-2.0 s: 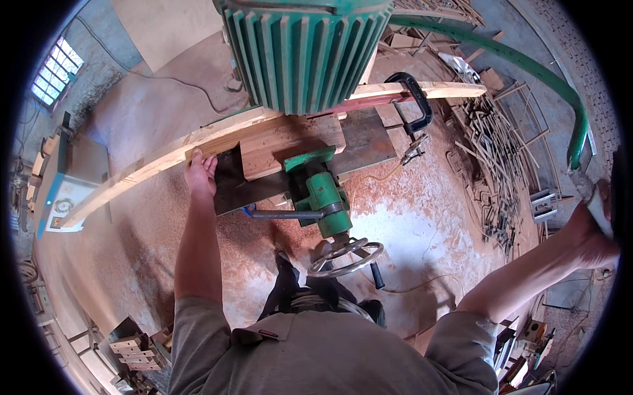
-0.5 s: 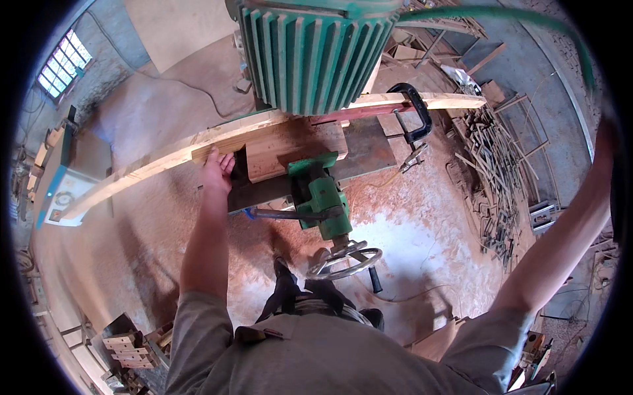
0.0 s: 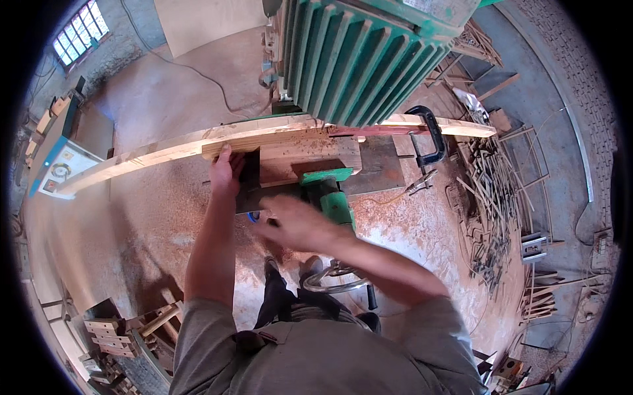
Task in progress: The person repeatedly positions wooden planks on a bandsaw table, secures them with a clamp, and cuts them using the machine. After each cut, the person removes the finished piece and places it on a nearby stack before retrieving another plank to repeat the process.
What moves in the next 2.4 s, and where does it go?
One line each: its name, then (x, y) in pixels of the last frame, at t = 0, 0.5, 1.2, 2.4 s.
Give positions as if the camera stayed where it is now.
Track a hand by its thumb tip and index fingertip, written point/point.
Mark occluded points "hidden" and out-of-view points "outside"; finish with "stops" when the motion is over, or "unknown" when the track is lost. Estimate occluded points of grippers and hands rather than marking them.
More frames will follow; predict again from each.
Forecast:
short wooden slat with mortise holes: (263, 139) (236, 147) (210, 206) (251, 143)
dark metal vise clamp lever: (277, 224) (370, 214) stops
left hand: (224, 148)/(226, 149) (195, 156)/(200, 156) (168, 218)/(153, 198) (197, 151)/(198, 152)
right hand: (262, 226)/(272, 201) (420, 199)/(411, 200) (196, 210)/(197, 200) (405, 228)/(397, 227)

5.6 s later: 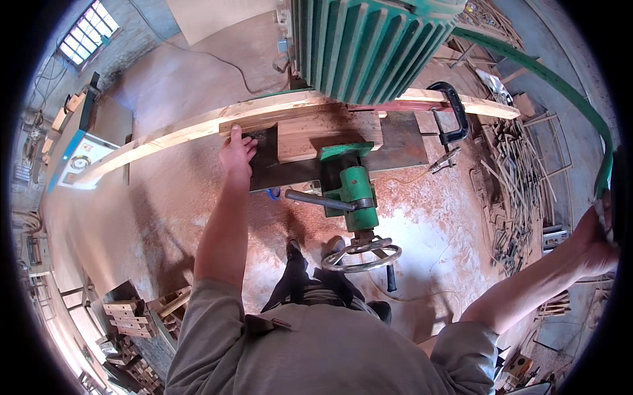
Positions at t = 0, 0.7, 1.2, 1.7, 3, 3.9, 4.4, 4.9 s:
short wooden slat with mortise holes: (280, 117) (274, 119) (277, 115) (280, 115) (267, 126) outside outside hidden
left hand: (236, 126)/(239, 134) (232, 128)/(235, 136) (229, 122)/(237, 129) (231, 123)/(237, 128) (158, 170)/(165, 144) (434, 327)/(436, 320) (419, 305)/(418, 296) (370, 321)/(367, 310)

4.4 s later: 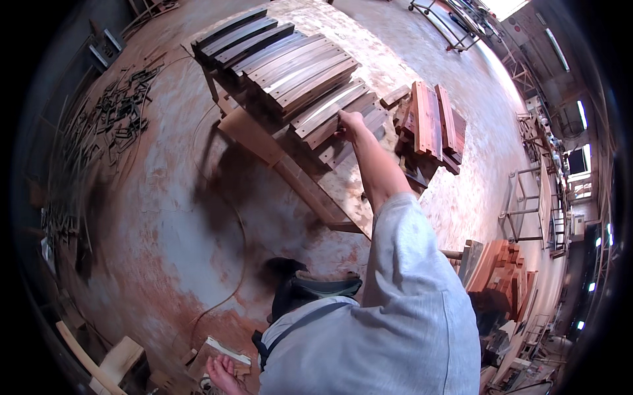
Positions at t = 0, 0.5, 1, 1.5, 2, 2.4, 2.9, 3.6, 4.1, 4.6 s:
short wooden slat with mortise holes: hidden hidden hidden (433, 394) (434, 393) outside outside outside outside outside
left hand: (214, 361)/(210, 356) (262, 379)/(257, 376) (372, 392)/(370, 388) outside/(419, 391) (421, 393)/(420, 389) (421, 391)/(419, 392) outside outside outside outside
right hand: (337, 111)/(339, 119) (315, 122)/(314, 118) (263, 318)/(266, 315) (283, 375)/(284, 372) (289, 369)/(292, 365) (293, 390)/(292, 385) outside outside (142, 389)/(134, 379) (141, 389)/(139, 388)

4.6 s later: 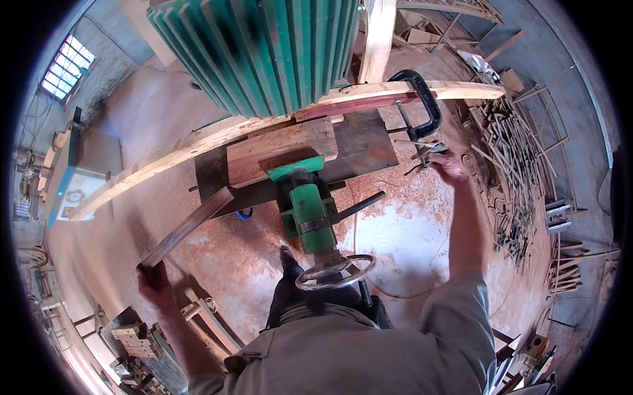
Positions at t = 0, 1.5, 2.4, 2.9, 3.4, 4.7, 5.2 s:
short wooden slat with mortise holes: (186, 227) (202, 147) (236, 137) stops
dark metal vise clamp lever: (360, 205) (360, 205) (360, 205) (363, 209) (247, 217) (271, 222) (271, 222)
left hand: (138, 268)/(141, 259) (147, 169)/(152, 164) (190, 154)/(191, 154) (193, 153)/(195, 153) stops
right hand: (434, 155)/(432, 149) (439, 154)/(442, 139) (404, 202)/(401, 198) (393, 197)/(384, 196) (248, 211)/(265, 213) unknown

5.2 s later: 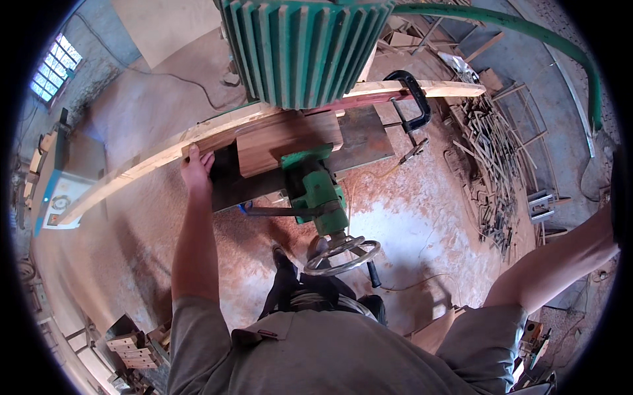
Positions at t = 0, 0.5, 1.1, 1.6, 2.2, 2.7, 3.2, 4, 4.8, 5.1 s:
short wooden slat with mortise holes: (239, 132) (237, 132) (237, 133) (239, 131) (240, 134) (241, 135) (189, 152) (211, 179) (212, 141) (228, 132)
long green feed lever with grey handle: hidden (562, 115) (514, 167) (512, 170) hidden hidden hidden hidden hidden hidden
dark metal vise clamp lever: (279, 211) (279, 211) (279, 211) (279, 211) (279, 211) (360, 195) (363, 191) stops
left hand: (195, 146)/(195, 149) (194, 146)/(197, 151) (191, 147)/(191, 152) (202, 141)/(209, 144) (208, 145)/(212, 146) (211, 147)/(214, 148) (153, 167)/(160, 165) (165, 231)/(171, 223) (159, 163)/(159, 158) (172, 154)/(173, 152)

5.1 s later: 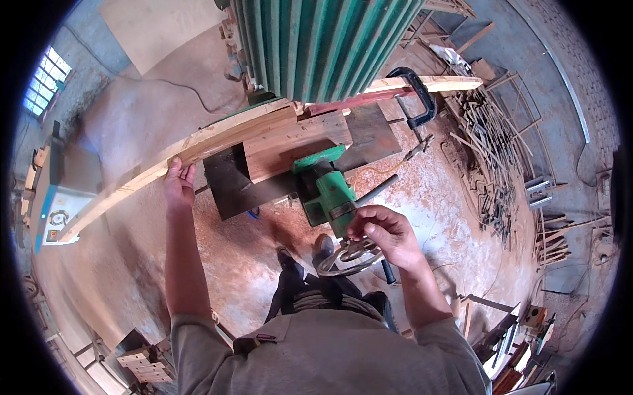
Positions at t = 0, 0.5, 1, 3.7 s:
dark metal vise clamp lever: (378, 190) (378, 190) (373, 193) (298, 218)
left hand: (175, 160)/(175, 158) (191, 156)/(190, 154) (195, 153)/(194, 153) (195, 155)/(195, 158)
right hand: (367, 227)/(358, 215) (396, 225)/(390, 215) (412, 165)/(394, 167) unknown

